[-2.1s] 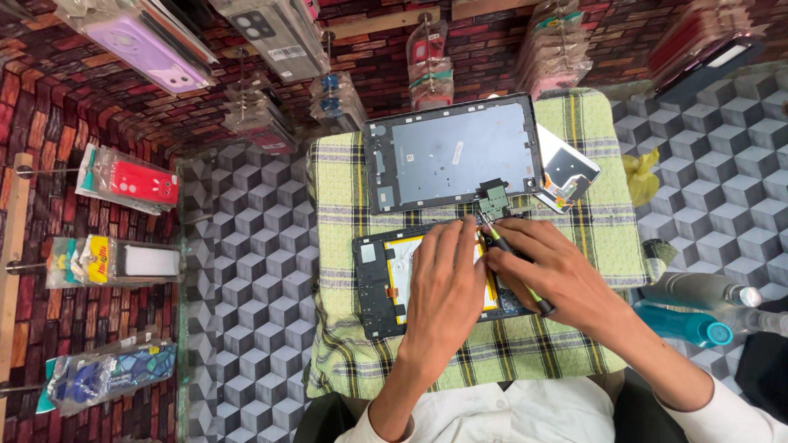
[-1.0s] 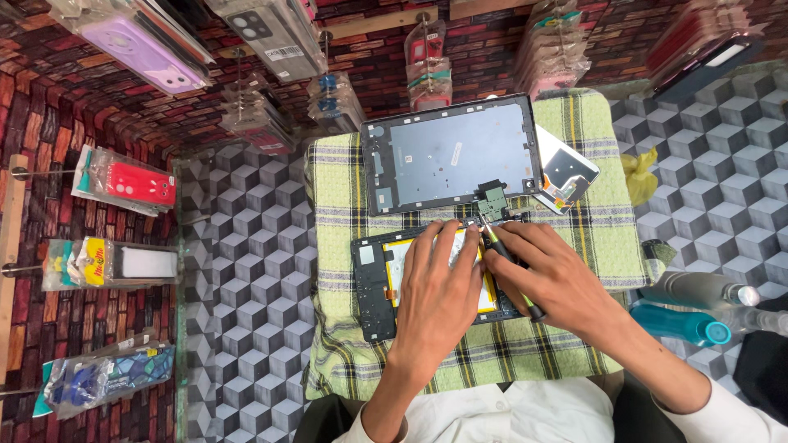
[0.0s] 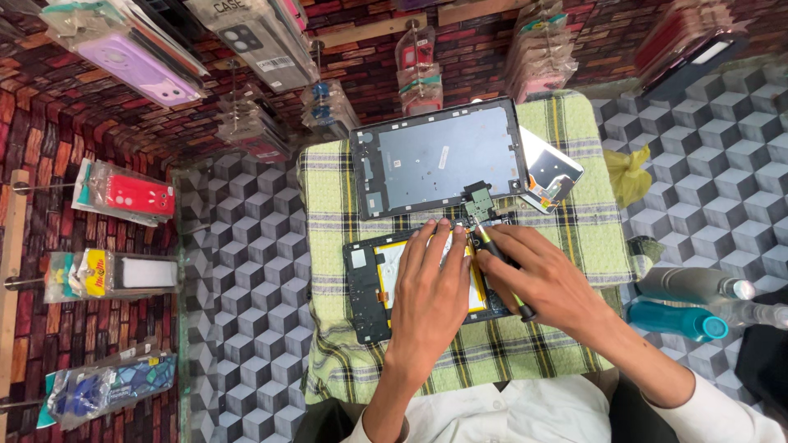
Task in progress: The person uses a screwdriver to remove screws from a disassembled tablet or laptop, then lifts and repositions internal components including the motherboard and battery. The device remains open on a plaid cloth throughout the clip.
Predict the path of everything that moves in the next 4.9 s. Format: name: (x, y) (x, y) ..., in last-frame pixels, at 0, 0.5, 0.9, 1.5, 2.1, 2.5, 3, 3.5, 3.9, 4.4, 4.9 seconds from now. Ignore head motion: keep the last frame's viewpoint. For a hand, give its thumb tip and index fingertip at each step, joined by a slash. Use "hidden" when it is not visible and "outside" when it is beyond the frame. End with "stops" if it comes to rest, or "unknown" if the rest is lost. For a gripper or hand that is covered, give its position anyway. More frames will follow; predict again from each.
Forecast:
green and black screwdriver: (500, 268) (499, 267) (499, 270) (486, 265) (500, 269) (510, 266) (503, 269) (497, 270) (482, 264) (496, 262) (517, 257)
right hand: (501, 281)/(484, 252) (504, 283)/(484, 253) (503, 284)/(484, 253) (490, 281)/(472, 253) (500, 286)/(485, 251) (507, 280)/(492, 253) (503, 285)/(486, 254) (497, 285)/(480, 252) (492, 280)/(468, 252) (510, 285)/(481, 253) (514, 270)/(494, 249)

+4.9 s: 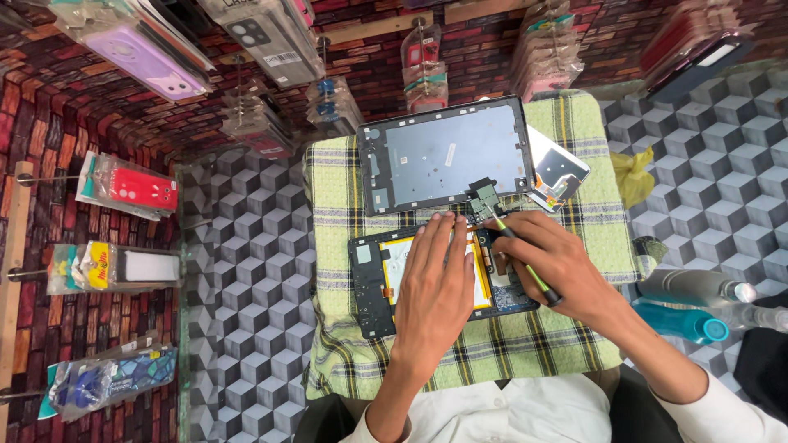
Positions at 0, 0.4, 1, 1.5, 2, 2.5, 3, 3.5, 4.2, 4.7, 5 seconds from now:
green and black screwdriver: (522, 252) (527, 254) (542, 252) (547, 253) (553, 254) (556, 253) (552, 246) (542, 248) stops
left hand: (468, 256)/(459, 220) (467, 260)/(467, 233) (469, 265)/(474, 237) (471, 267)/(477, 238) (471, 267)/(477, 238) (471, 266)/(477, 237) (472, 267)/(477, 238) (471, 267)/(477, 238) (471, 266)/(477, 238) (469, 263)/(476, 237) (469, 267)/(478, 244)
right hand: (519, 266)/(499, 244) (522, 264)/(504, 246) (525, 252)/(504, 223) (519, 251)/(518, 242) (521, 247)/(528, 248) (522, 245)/(527, 247) (521, 237)/(521, 234) stops

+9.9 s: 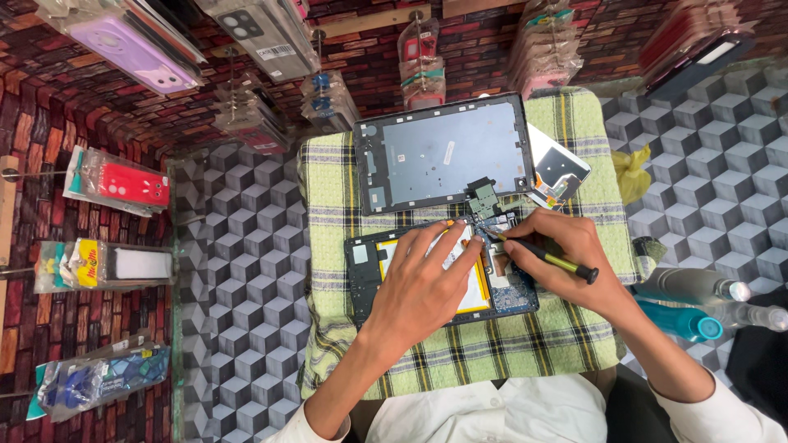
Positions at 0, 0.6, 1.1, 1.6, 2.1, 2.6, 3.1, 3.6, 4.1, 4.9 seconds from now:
green and black screwdriver: (540, 253) (548, 259) (540, 259) (517, 261) (510, 263) (511, 264) (509, 265) (511, 266) (508, 267) (521, 262)
right hand: (511, 248)/(513, 239) (526, 272)/(505, 230) (514, 288)/(502, 238) (518, 277)/(493, 243) (510, 275)/(488, 247) (513, 276)/(488, 245) (511, 276)/(487, 245) (513, 276)/(488, 245) (512, 275)/(489, 248) (508, 265)/(498, 242)

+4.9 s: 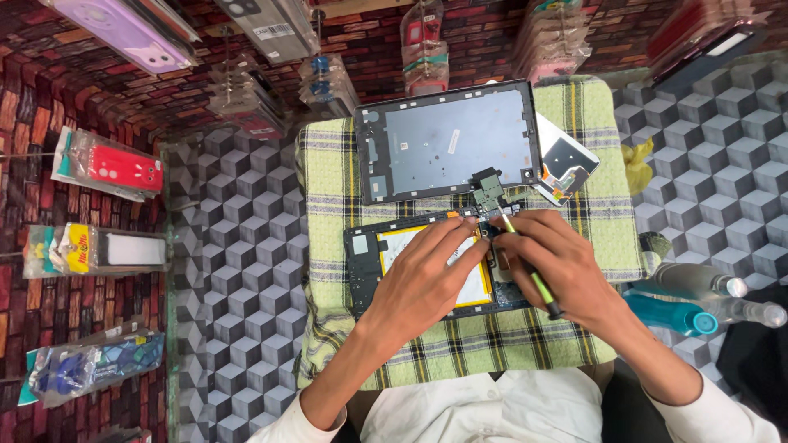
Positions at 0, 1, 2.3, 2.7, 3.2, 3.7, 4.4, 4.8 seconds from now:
green and black screwdriver: (526, 258) (539, 256) (540, 254) (533, 250) (555, 243) (517, 256) (505, 263) (508, 260)
right hand: (512, 261)/(502, 237) (515, 246)/(513, 237) (516, 239)/(517, 243) (511, 235)/(509, 238) (525, 225)/(512, 211) (487, 248)/(483, 222) (495, 266)/(483, 232) (493, 263)/(483, 234)

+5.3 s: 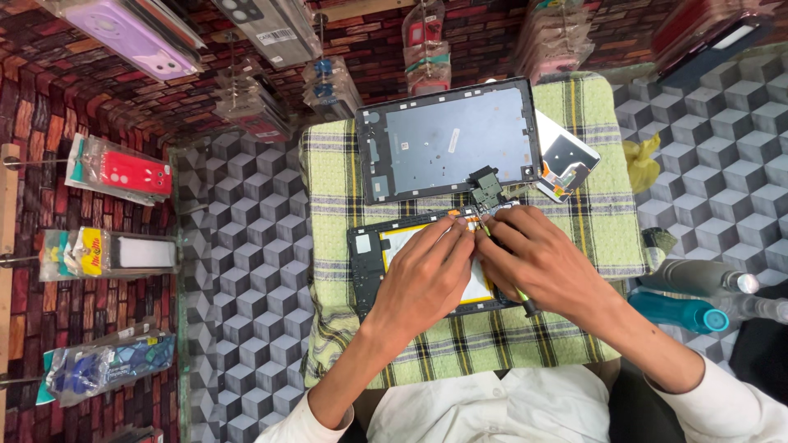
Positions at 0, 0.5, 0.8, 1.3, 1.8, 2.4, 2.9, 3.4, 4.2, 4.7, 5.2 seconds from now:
green and black screwdriver: (505, 262) (515, 256) (530, 249) (556, 228) (555, 230) (544, 266) (541, 269) (537, 255) (539, 256) (542, 251) (574, 243)
small motherboard cover plate: (488, 187) (488, 187) (488, 187) (488, 187) (496, 193) (502, 213) (499, 217) (495, 220) (493, 219) (492, 218) (498, 219)
left hand: (461, 256)/(465, 233) (464, 257)/(465, 238) (466, 256)/(468, 226) (466, 258)/(472, 224) (465, 261)/(473, 225) (463, 261)/(473, 229) (461, 264)/(478, 234) (461, 265)/(476, 236) (468, 265)/(479, 238) (466, 269)/(481, 242) (465, 269)/(478, 249)
right hand: (494, 265)/(486, 238) (492, 249)/(487, 232) (507, 235)/(504, 216) (524, 217)/(529, 199) (526, 217)/(526, 203) (505, 254)/(510, 242) (507, 264)/(505, 254) (492, 264)/(497, 233) (495, 260)/(499, 234) (501, 258)/(503, 231) (539, 229)/(539, 217)

